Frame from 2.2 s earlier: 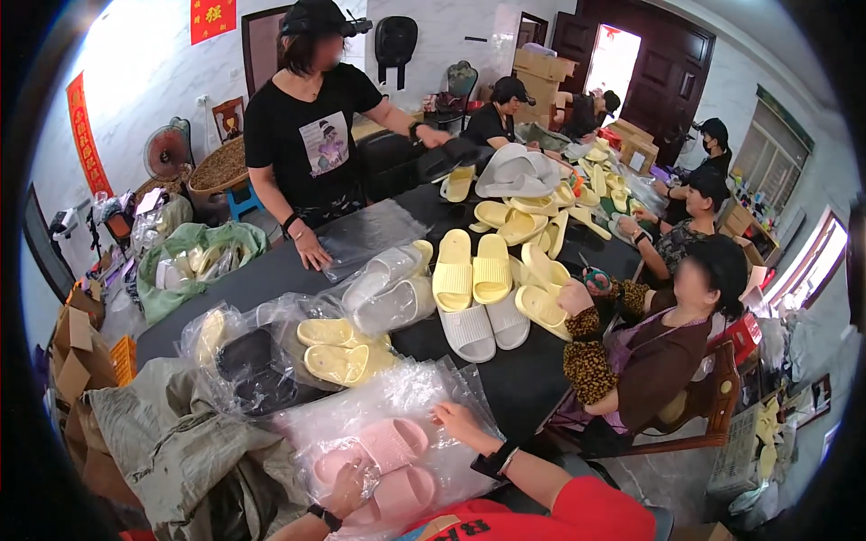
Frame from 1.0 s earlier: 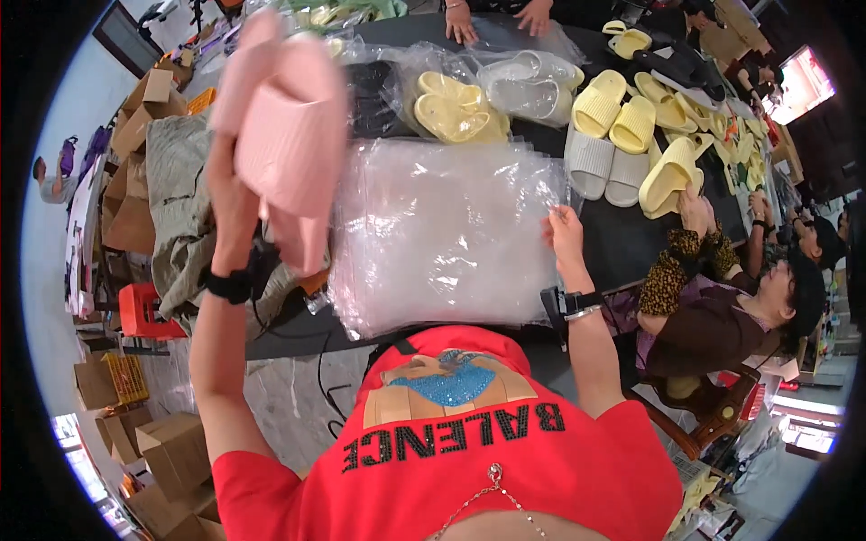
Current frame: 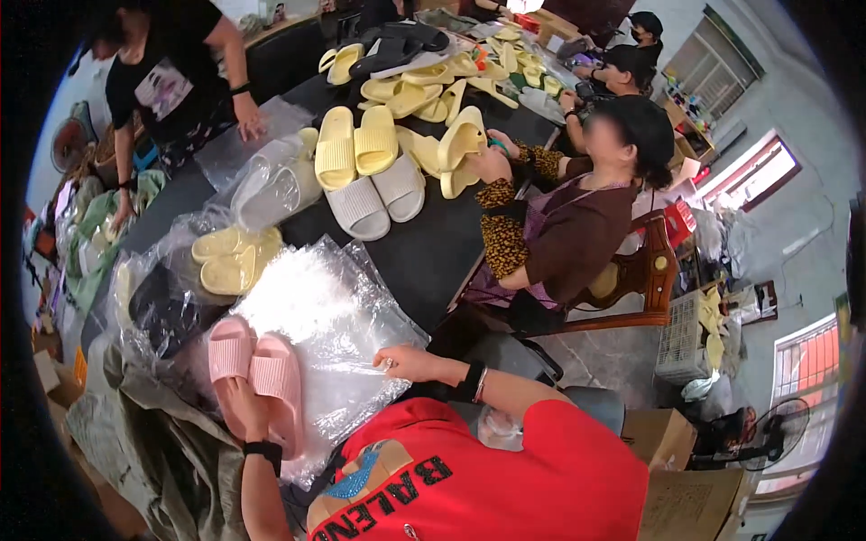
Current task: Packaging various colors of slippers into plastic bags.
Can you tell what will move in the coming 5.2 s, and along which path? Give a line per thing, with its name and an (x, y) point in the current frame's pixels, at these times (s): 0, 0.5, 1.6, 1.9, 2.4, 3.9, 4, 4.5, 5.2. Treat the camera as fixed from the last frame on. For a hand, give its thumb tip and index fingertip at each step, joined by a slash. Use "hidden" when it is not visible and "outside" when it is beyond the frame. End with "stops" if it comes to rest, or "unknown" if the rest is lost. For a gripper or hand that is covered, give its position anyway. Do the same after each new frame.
pair of pink slippers: (256, 379) (243, 375) (372, 195) stops
gray-green woven sack: (149, 453) (149, 453) (149, 453) (149, 453) (161, 474) (152, 424) (150, 429) (95, 427) (139, 467)
left hand: (248, 390)/(239, 376) (231, 391)/(227, 381) (321, 395)/(305, 369) (312, 390)/(294, 370) (188, 462)/(178, 455) (154, 464)/(147, 456) (146, 468)/(139, 459) (167, 408)/(154, 389) (175, 489)/(161, 470)
right hand: (391, 376)/(377, 369) (355, 399)/(330, 362) (361, 382)/(333, 348) (364, 371)/(335, 339) (326, 353)/(312, 339) (341, 369)/(332, 355) (340, 371)/(331, 358) (334, 379)/(325, 366) (336, 409)/(311, 373)

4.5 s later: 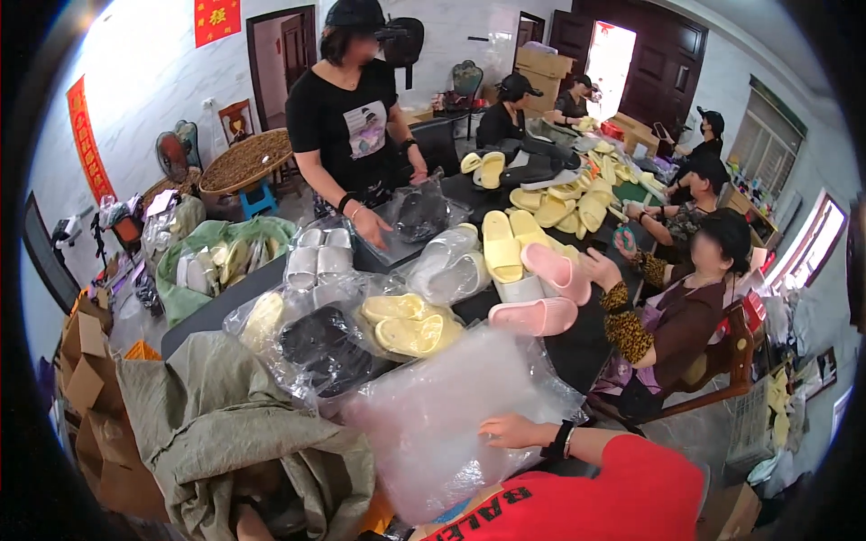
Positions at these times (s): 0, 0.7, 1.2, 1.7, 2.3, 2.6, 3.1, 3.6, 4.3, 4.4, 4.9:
pair of yellow slippers: hidden (296, 530) (399, 414) (472, 411) (469, 410) (476, 412) (478, 415) (468, 427) (467, 428) (465, 430) (454, 435)
gray-green woven sack: (237, 446) (287, 489) stops
clear plastic bag: hidden (287, 522) (354, 402) (457, 409) (457, 409) (460, 412) (457, 412) (453, 426) (452, 433) (451, 436) (434, 440)
left hand: (310, 446)/(295, 424) (286, 526)/(263, 501) (383, 416)/(356, 391) (380, 404)/(372, 399) (430, 421)/(426, 419) (391, 434)/(389, 420) (397, 456)/(397, 458) (424, 461)/(419, 442) (450, 438)/(432, 409) (463, 443)/(442, 416) (449, 438)/(446, 423)
right hand: (490, 446)/(481, 434) (487, 473)/(469, 438) (512, 434)/(481, 419) (529, 395)/(523, 382) (520, 387)/(515, 385) (525, 378)/(523, 379) (521, 370)/(522, 377) (502, 361)/(500, 364) (482, 358)/(480, 363) (479, 361)/(476, 365) (503, 344)/(499, 346)

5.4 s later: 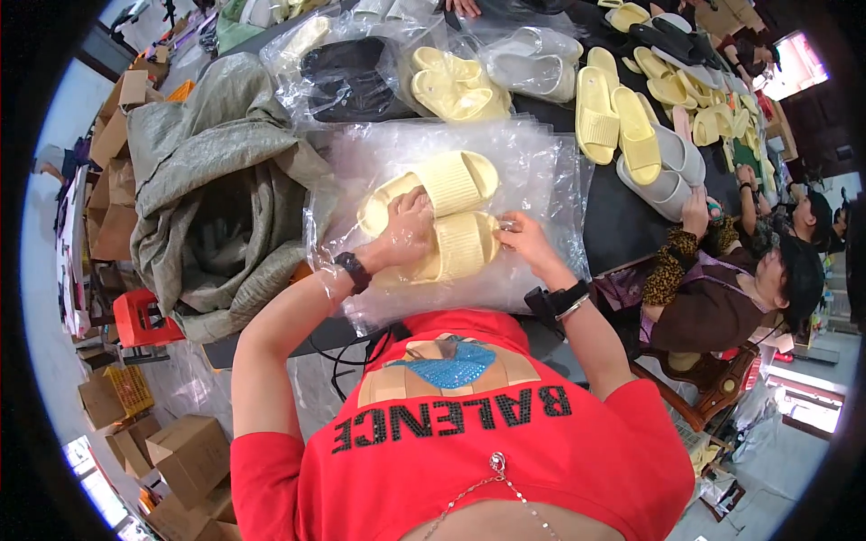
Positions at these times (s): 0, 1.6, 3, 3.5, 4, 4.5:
pair of yellow slippers: (433, 220) (474, 204) (621, 123) (620, 133) stops
stack of clear plastic bags: (453, 223) (453, 223) (453, 223) (451, 217) (445, 219) (431, 218)
clear plastic bag: (413, 223) (459, 211) (467, 210) hidden hidden hidden
left hand: (428, 225)/(439, 203) (474, 210)/(485, 200) (423, 237)/(431, 221) (347, 230)/(318, 212) (358, 242)/(321, 216) (349, 245)/(331, 225)
right hand: (497, 230)/(499, 216) (548, 267)/(551, 249) (594, 168)/(627, 145) (552, 211)/(579, 194) (545, 213)/(578, 191) (519, 214)/(528, 199)

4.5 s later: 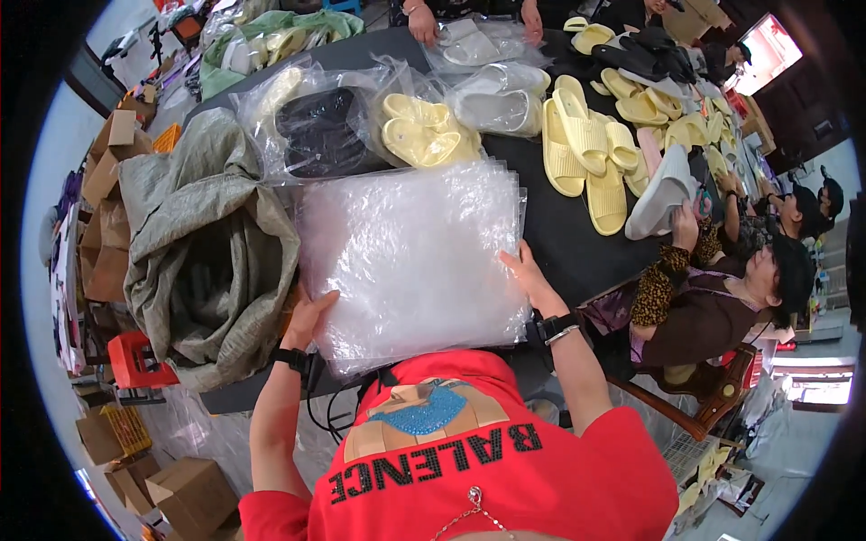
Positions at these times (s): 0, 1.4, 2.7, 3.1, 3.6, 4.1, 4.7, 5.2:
gray-green woven sack: (210, 253) (210, 253) (210, 253) (210, 253) (210, 253) (210, 253) (210, 253) (185, 258)
left hand: (334, 294)/(317, 274) (380, 299)/(362, 269) (379, 302)/(360, 277) (378, 301)/(358, 275) (379, 300)/(360, 274) (388, 304)/(373, 276) (383, 296)/(373, 269) (285, 286)/(245, 268)
right hand: (496, 255)/(506, 238) (438, 329)/(439, 283) unknown

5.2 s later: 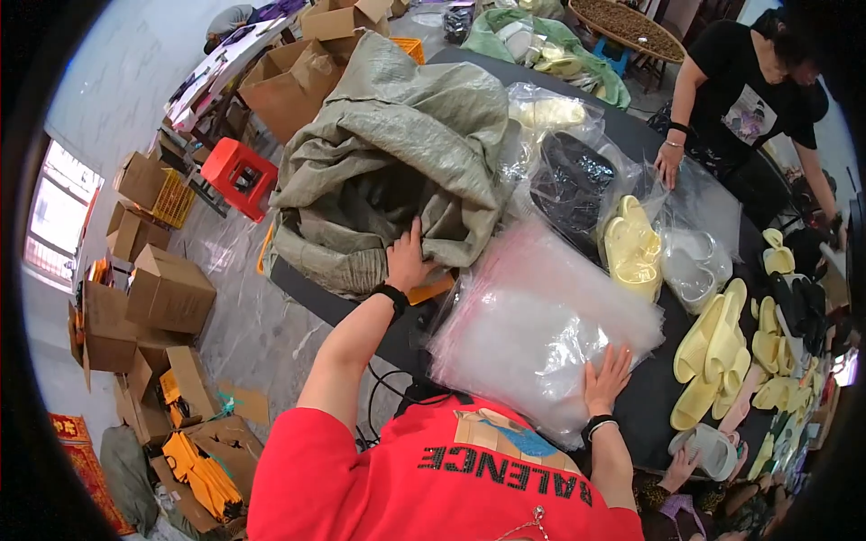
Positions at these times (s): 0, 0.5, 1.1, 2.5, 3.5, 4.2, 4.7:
gray-green woven sack: (390, 169) (326, 85) (357, 166) (418, 167) stops
bagged pair of black slippers: (572, 185) (572, 185) (572, 185) (600, 188) (609, 187) stops
left hand: (434, 259)/(416, 216) (240, 16)/(237, 6) (407, 229)/(395, 209) (693, 44)/(696, 47) (544, 228)/(551, 219) (537, 251)/(533, 241) (569, 296)/(582, 260)

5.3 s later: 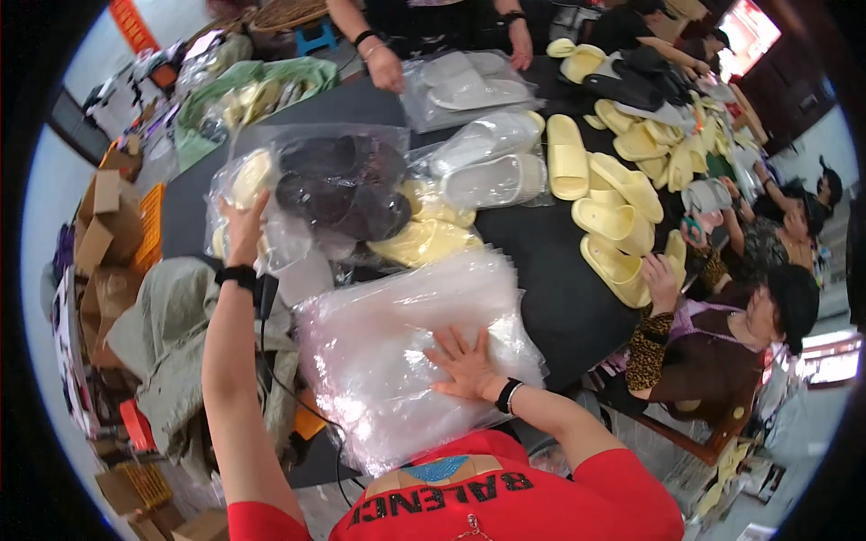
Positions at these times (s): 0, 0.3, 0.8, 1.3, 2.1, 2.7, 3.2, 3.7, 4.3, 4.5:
left hand: (266, 191)/(221, 192) (273, 215)/(265, 213) (366, 355)/(347, 324) (376, 374)/(365, 345) stops

